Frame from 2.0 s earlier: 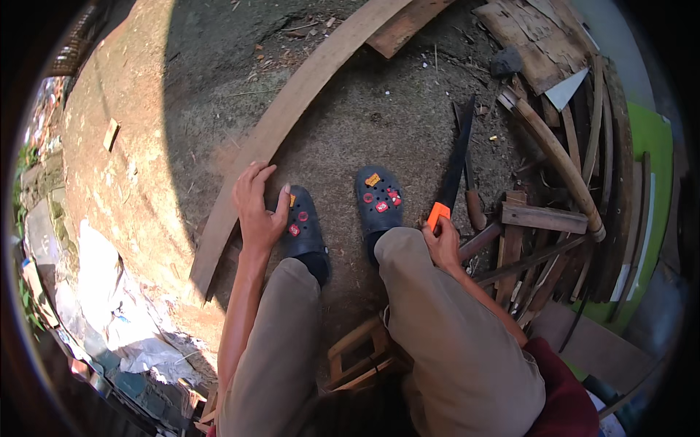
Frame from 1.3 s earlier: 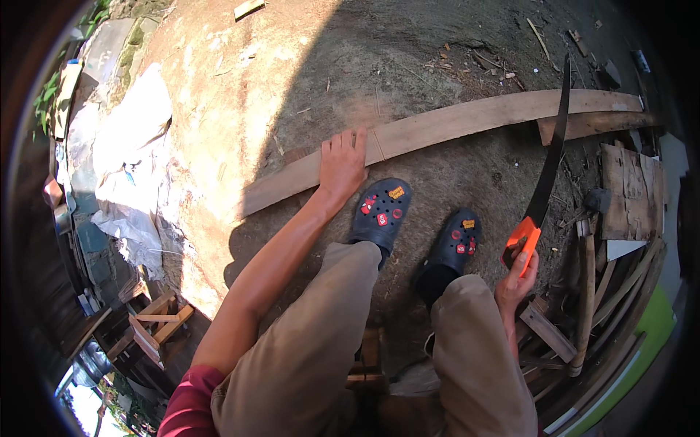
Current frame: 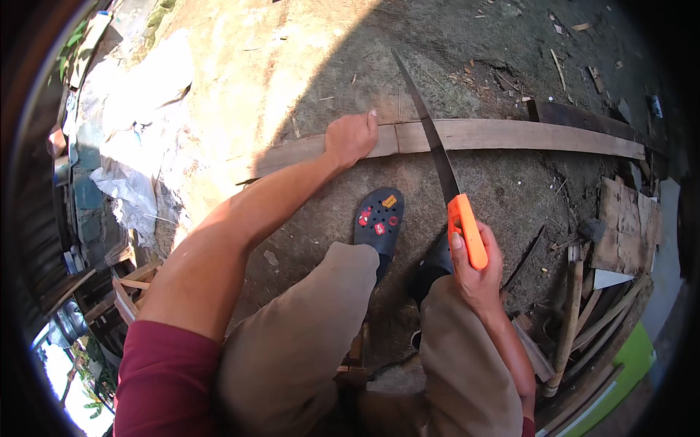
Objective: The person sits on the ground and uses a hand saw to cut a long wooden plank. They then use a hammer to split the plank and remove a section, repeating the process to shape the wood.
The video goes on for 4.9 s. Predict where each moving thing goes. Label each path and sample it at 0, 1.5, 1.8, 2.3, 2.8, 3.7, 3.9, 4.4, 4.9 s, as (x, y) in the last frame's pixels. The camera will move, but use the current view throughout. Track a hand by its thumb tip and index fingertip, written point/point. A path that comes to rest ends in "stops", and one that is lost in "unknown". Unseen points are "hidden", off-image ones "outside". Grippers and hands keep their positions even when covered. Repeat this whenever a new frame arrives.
hand saw with orange handle: (446, 180) (412, 141) (419, 197) (412, 161) (415, 198) (421, 230) (411, 155) (409, 159) (407, 182)
left hand: (374, 116)/(364, 132) (381, 121)/(374, 143) (377, 122)/(370, 142) (380, 125)/(372, 148) (375, 129)/(367, 152) (372, 123)/(366, 146) (376, 122)/(370, 143) (374, 119)/(367, 141) (372, 118)/(364, 137)
right hand: (452, 238)/(458, 225) (416, 186)/(422, 195) (423, 257)/(426, 262) (415, 213)/(421, 222) (416, 264)/(423, 268) (421, 304)/(424, 306) (416, 208)/(423, 214) (411, 214)/(417, 222) (399, 240)/(408, 247)

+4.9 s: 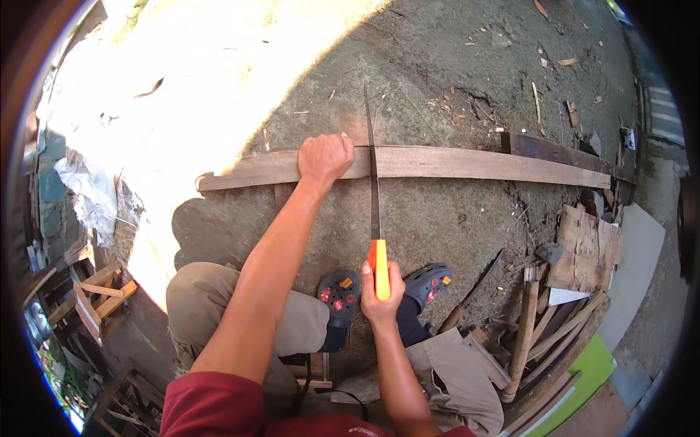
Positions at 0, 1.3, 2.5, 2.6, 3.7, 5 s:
hand saw with orange handle: (375, 208) (380, 275) (386, 252) (385, 250) outside (447, 335)
long wooden plank with attached dark strip: (459, 164) (468, 168) (475, 174) (475, 169) (475, 161) (467, 155)
left hand: (345, 137)/(335, 155) (346, 179)/(344, 168) (348, 184)/(350, 177) (347, 184)/(348, 177) (357, 193)/(357, 163) outside/(442, 424)
right hand: (365, 264)/(373, 271) (380, 305)/(381, 314) (391, 316)/(390, 316) (388, 308)/(388, 309) outside (398, 328)/(413, 326)

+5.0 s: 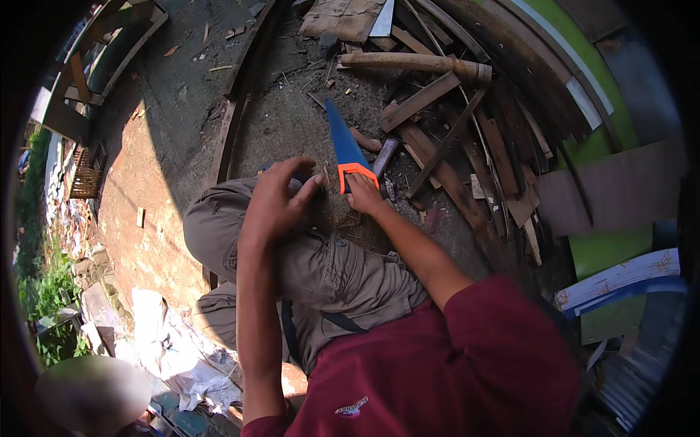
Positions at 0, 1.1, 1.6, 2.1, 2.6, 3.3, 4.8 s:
hand saw with orange handle: (347, 147) (306, 130) (306, 130) (306, 130) (306, 130) (306, 130) hidden
long wooden plank with attached dark strip: (230, 126) (230, 126) (230, 126) (237, 123) (240, 126) (250, 112) (232, 126)
claw hammer with wooden handle: hidden (402, 198) (309, 81) (225, 95) (185, 45) (236, 91) (256, 155)
left hand: (317, 181)/(308, 166) (262, 167)/(264, 152) (173, 226)/(177, 217) (236, 183)/(219, 185) (238, 188)/(225, 191) (239, 182)/(228, 186) (211, 187)/(214, 186)
right hand: (349, 192)/(349, 178) (401, 213)/(413, 214) (313, 106)/(314, 117) (229, 103)/(245, 107) (184, 75)/(193, 80) (227, 104)/(241, 103) (260, 164)/(274, 161)

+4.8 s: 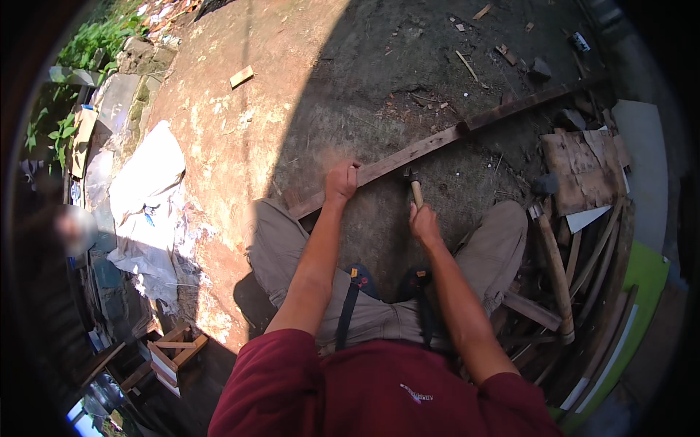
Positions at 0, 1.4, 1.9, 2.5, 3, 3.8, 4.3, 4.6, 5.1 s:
claw hammer with wooden handle: (417, 191) (421, 186) (449, 184) (468, 153) (599, 83) (576, 118) (598, 53) (464, 157) hidden
left hand: (356, 167)/(356, 164) (358, 192)/(337, 177) (352, 189)/(336, 174) (357, 189)/(342, 170) (357, 196)/(342, 171) (362, 195)/(340, 166) (358, 196)/(333, 169) stops
right hand: (412, 205)/(421, 213) (417, 198)/(425, 211) (441, 192)/(442, 207) (468, 152)/(469, 161) (567, 99)/(543, 102) (532, 115)/(521, 113) (579, 79)/(556, 81) (458, 157)/(462, 163) (608, 31)/(574, 26)

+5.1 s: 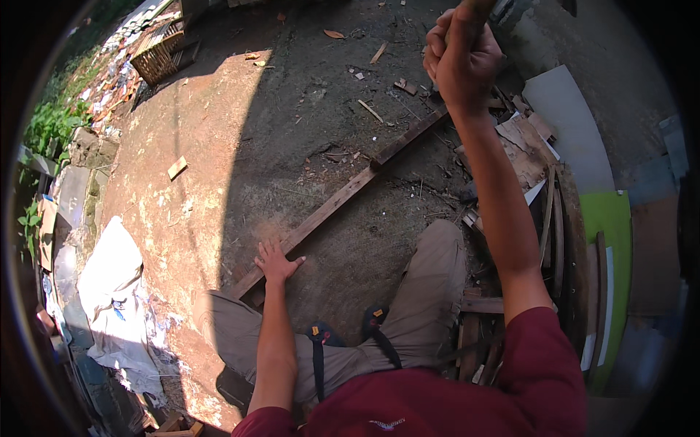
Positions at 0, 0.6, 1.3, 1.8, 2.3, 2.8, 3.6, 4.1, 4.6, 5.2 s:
long wooden plank with attached dark strip: (354, 186) (362, 179) (359, 172) (351, 170) (353, 170) (354, 174) (356, 176) (356, 173) (353, 179) (349, 182)
claw hammer with wooden handle: (470, 16) (431, 165) (411, 212) (388, 213) (377, 213) (371, 215) (368, 217) (377, 211) (476, 191) (436, 233)
left hand: (304, 259)/(275, 236) (306, 251)/(277, 236) (296, 242)/(271, 231) (291, 242)/(267, 229) (291, 246)/(269, 235) (293, 250)/(274, 239) (294, 252)/(281, 241) (297, 245)/(282, 234) (313, 236)/(308, 223) (362, 177)/(359, 159)
right hand: (458, 27)/(433, 40) (423, 183)/(420, 201) (407, 228)/(408, 243) (390, 229)/(394, 242) (383, 229)/(389, 241) (378, 229)/(385, 240) (374, 232)/(384, 238) (378, 225)/(387, 236) (471, 202)/(470, 213) (437, 246)/(438, 247)

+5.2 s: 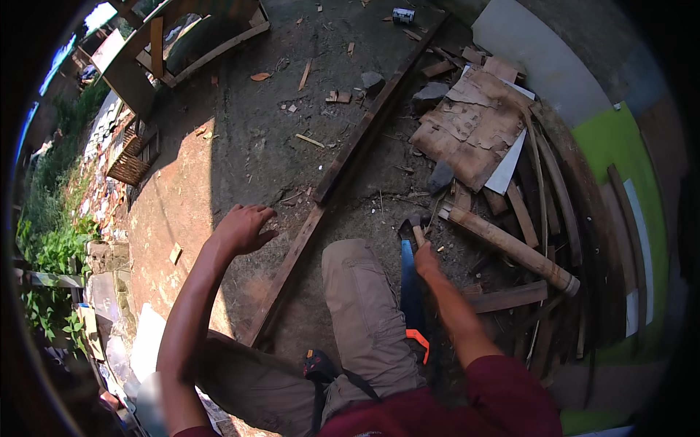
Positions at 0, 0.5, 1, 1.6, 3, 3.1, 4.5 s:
long wooden plank with attached dark strip: (314, 219) (314, 219) (314, 219) (314, 219) (370, 127) (369, 128) (382, 128)
flat grey stone: (430, 94) (430, 94) (430, 94) (430, 94) (430, 88) (429, 86) (408, 48)
left hand: (276, 235)/(272, 217) (335, 156)/(334, 144) (355, 163)/(352, 170) (323, 98)/(319, 112) (387, 81)/(377, 71) (386, 81)/(377, 70) (393, 88)/(386, 77)
right hand: (422, 248)/(425, 248) (430, 251)/(432, 255) (427, 262)/(435, 266) (488, 168)/(488, 182) (443, 107)/(438, 83) (442, 104)/(438, 80) (427, 76)/(452, 86)

